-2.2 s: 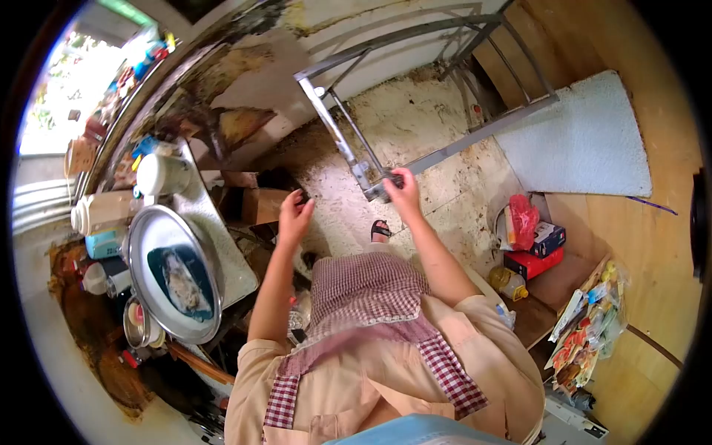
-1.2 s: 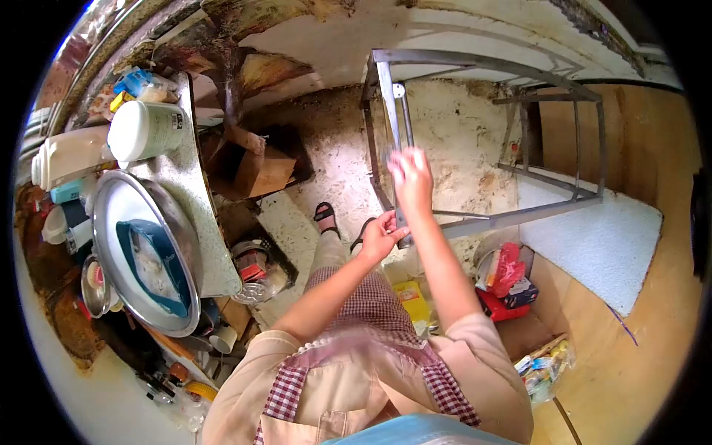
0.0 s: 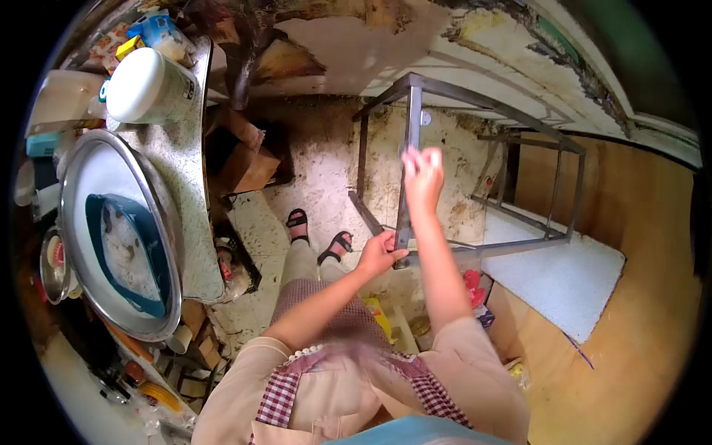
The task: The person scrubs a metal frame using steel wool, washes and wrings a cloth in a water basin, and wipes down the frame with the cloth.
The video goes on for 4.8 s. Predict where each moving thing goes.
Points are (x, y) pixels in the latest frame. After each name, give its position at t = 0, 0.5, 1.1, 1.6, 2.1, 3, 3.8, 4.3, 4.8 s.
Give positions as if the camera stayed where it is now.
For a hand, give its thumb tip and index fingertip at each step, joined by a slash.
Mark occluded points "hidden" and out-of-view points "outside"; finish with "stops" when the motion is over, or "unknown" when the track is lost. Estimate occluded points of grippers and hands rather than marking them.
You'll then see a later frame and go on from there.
steel wool scrubber: (412, 157) (401, 202) (402, 175) (361, 245) (371, 226) (374, 231) (364, 227) (376, 213) (369, 208)
gray metal table frame: (478, 172) (466, 171) (455, 176) (445, 177) (438, 178) (430, 183) (432, 173) (431, 164) (419, 159)
left hand: (406, 253)/(402, 239) (407, 252)/(400, 240) (403, 250)/(391, 232) (362, 238)/(359, 230) (376, 225)/(372, 218) (380, 237)/(376, 227) (365, 227)/(363, 224) (375, 215)/(376, 212) (368, 210)/(370, 207)
right hand: (405, 159)/(410, 155) (400, 203)/(403, 196) (396, 176)/(398, 169) (417, 239)/(424, 226) (427, 229)/(423, 228) (423, 230)/(421, 227) (424, 231)/(421, 228) stops

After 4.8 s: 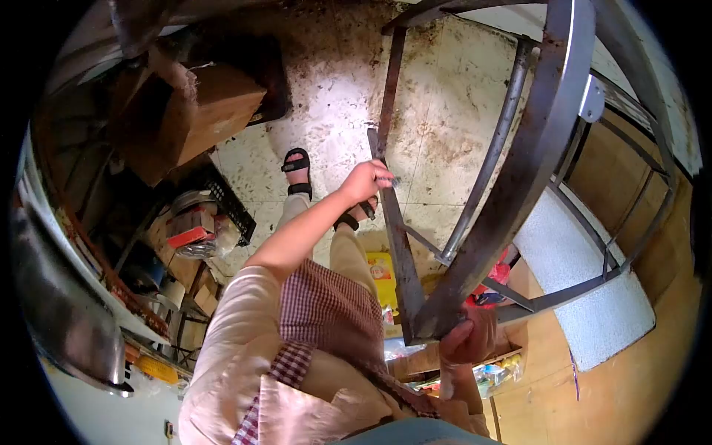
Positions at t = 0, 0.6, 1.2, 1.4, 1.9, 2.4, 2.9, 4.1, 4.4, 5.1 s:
steel wool scrubber: (390, 181) (382, 148) (372, 184) (369, 157) (405, 63) (402, 73) (400, 140) (334, 172) (318, 192) (378, 295)
gray metal table frame: (517, 178) (506, 169) (495, 170) (498, 166) (506, 154) (508, 157) (505, 161) (549, 206) (508, 191) (479, 234)
left hand: (389, 186)/(391, 179) (386, 158)/(387, 155) (374, 178)/(371, 173) (370, 154)/(367, 151) (403, 68)/(406, 61) (393, 82)/(400, 74) (391, 148)/(398, 143) (335, 178)/(332, 167) (329, 194)/(324, 185) (381, 298)/(381, 287)
right hand: (469, 318)/(463, 310) (469, 323)/(464, 309) (465, 327)/(464, 312) (464, 328)/(463, 318) (469, 330)/(471, 314) (465, 325)/(468, 314) (466, 326)/(462, 318) (398, 342)/(426, 332) (392, 241)/(400, 228) (434, 340)/(446, 335)

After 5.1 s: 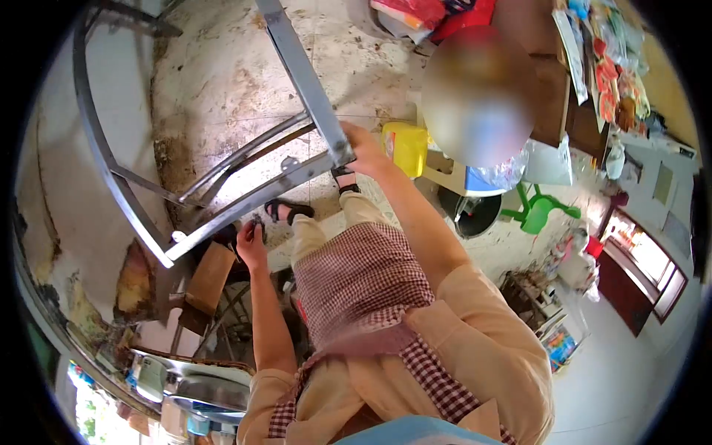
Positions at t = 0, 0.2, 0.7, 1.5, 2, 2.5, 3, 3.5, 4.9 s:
steel wool scrubber: (255, 227) (270, 219) (277, 243) (388, 297) (389, 301) (355, 301) (307, 278) (276, 261) (236, 195)
gray metal table frame: (206, 128) (217, 89) (217, 89) (217, 89) (217, 89) (217, 89) (217, 89) (217, 89) (227, 102)
small green plastic chair: (538, 209) (538, 209) (538, 209) (538, 209) (528, 219) (490, 253) (431, 270) (406, 276) hidden
left hand: (257, 225)/(251, 222) (277, 217)/(271, 209) (282, 244)/(274, 238) (391, 297)/(386, 294) (391, 302)/(387, 299) (359, 301)/(353, 297) (314, 278)/(306, 273) (281, 262)/(274, 257) (242, 199)/(230, 188)
right hand: (332, 152)/(328, 130) (398, 166)/(405, 150) (456, 294)/(459, 295) (575, 217)/(581, 208) (551, 220)/(551, 219) (517, 258)/(517, 260) (476, 286)/(479, 283) (441, 304)/(442, 306) (340, 117)/(346, 110)

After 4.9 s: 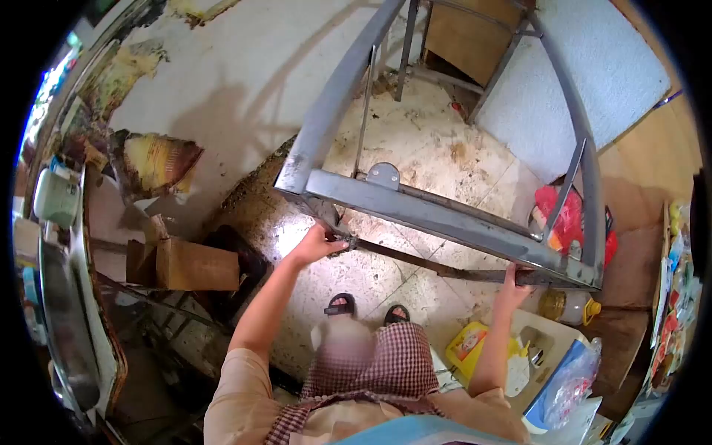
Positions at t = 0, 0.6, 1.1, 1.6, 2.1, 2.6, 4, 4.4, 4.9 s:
steel wool scrubber: (344, 238) (397, 274) (368, 250) (461, 271) (510, 272) (499, 271) (363, 252) (353, 255) (316, 226)
gray metal table frame: (445, 156) (463, 204) (461, 201) (449, 215) (447, 217) (449, 217) (450, 209) (447, 188) (440, 174)
left hand: (345, 247)/(345, 226) (395, 274)/(396, 275) (359, 255)/(349, 237) (357, 254)/(349, 243) (358, 251)/(350, 240) (360, 252)/(352, 241) (354, 250)/(351, 243) (340, 241)/(333, 222) (329, 245)/(327, 218)
right hand: (510, 265)/(516, 264) (399, 287)/(399, 275) (365, 254)/(365, 243) (461, 280)/(463, 270) (501, 289)/(505, 274) (491, 288)/(493, 275) (364, 247)/(364, 247) (352, 259)/(360, 243) (322, 236)/(313, 227)

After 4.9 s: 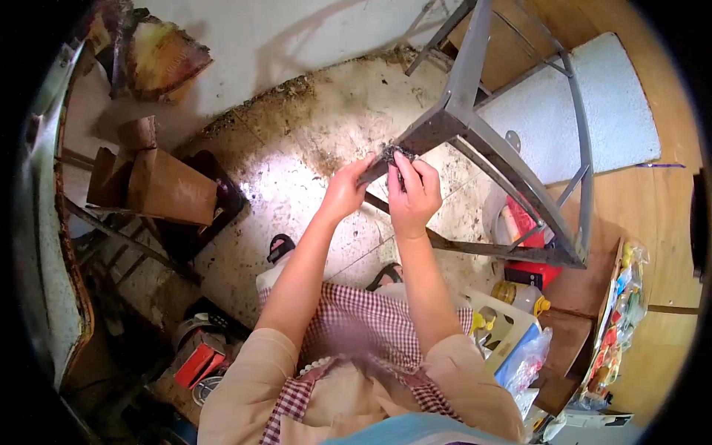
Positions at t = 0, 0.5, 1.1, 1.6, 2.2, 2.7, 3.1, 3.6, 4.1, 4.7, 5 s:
steel wool scrubber: (397, 158) (391, 162) (452, 156) (436, 148) (456, 159) (438, 138) (496, 191) (512, 216) (515, 214) (479, 181) (467, 166)
gray metal table frame: (489, 150) (491, 141) (506, 137) (506, 139) (513, 139) (518, 144) (515, 148) (512, 153) (512, 157) (513, 149) (513, 145)
left hand: (364, 185)/(373, 158) (361, 182)/(371, 156) (383, 176)/(378, 153) stops
right hand: (395, 169)/(399, 157) (388, 169)/(392, 161) (458, 153)/(458, 155) (438, 139)/(440, 140) (453, 151)/(459, 150) (437, 141)/(438, 138) (495, 190)/(493, 191) (521, 224)/(523, 218) (519, 216)/(519, 213) (485, 173)/(485, 172) (468, 160)/(473, 151)

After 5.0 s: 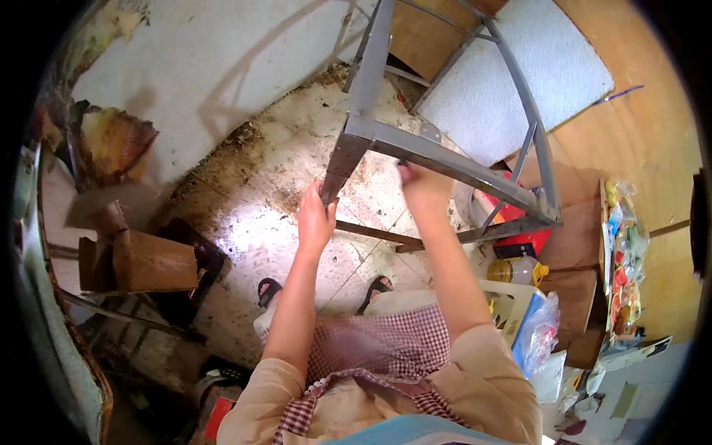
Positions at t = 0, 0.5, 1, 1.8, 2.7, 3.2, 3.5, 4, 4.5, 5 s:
steel wool scrubber: (404, 169) (372, 154) (428, 167) (317, 210) (279, 218) (276, 209) (269, 188) (303, 207) (350, 249) (396, 120)
gray metal table frame: (445, 133) (447, 130) (432, 138) (396, 157) (304, 158) (306, 148) (315, 136) (367, 148) (437, 177) (461, 149)
left hand: (331, 204)/(321, 182) (333, 203)/(321, 183) (332, 208)/(317, 183) (321, 213)/(305, 207) (281, 218)/(278, 220) (275, 205)/(275, 207) (270, 188)/(264, 187) (307, 212)/(302, 205) (351, 248)/(349, 246) (399, 92)/(392, 102)
right hand: (403, 163)/(406, 153) (370, 150)/(368, 152) (426, 175)/(432, 154) (344, 204)/(351, 188) (264, 173)/(265, 165) (261, 173)/(262, 167) (260, 173)/(261, 167) (312, 219)/(310, 204) (381, 248)/(389, 232) (397, 266)/(427, 226)

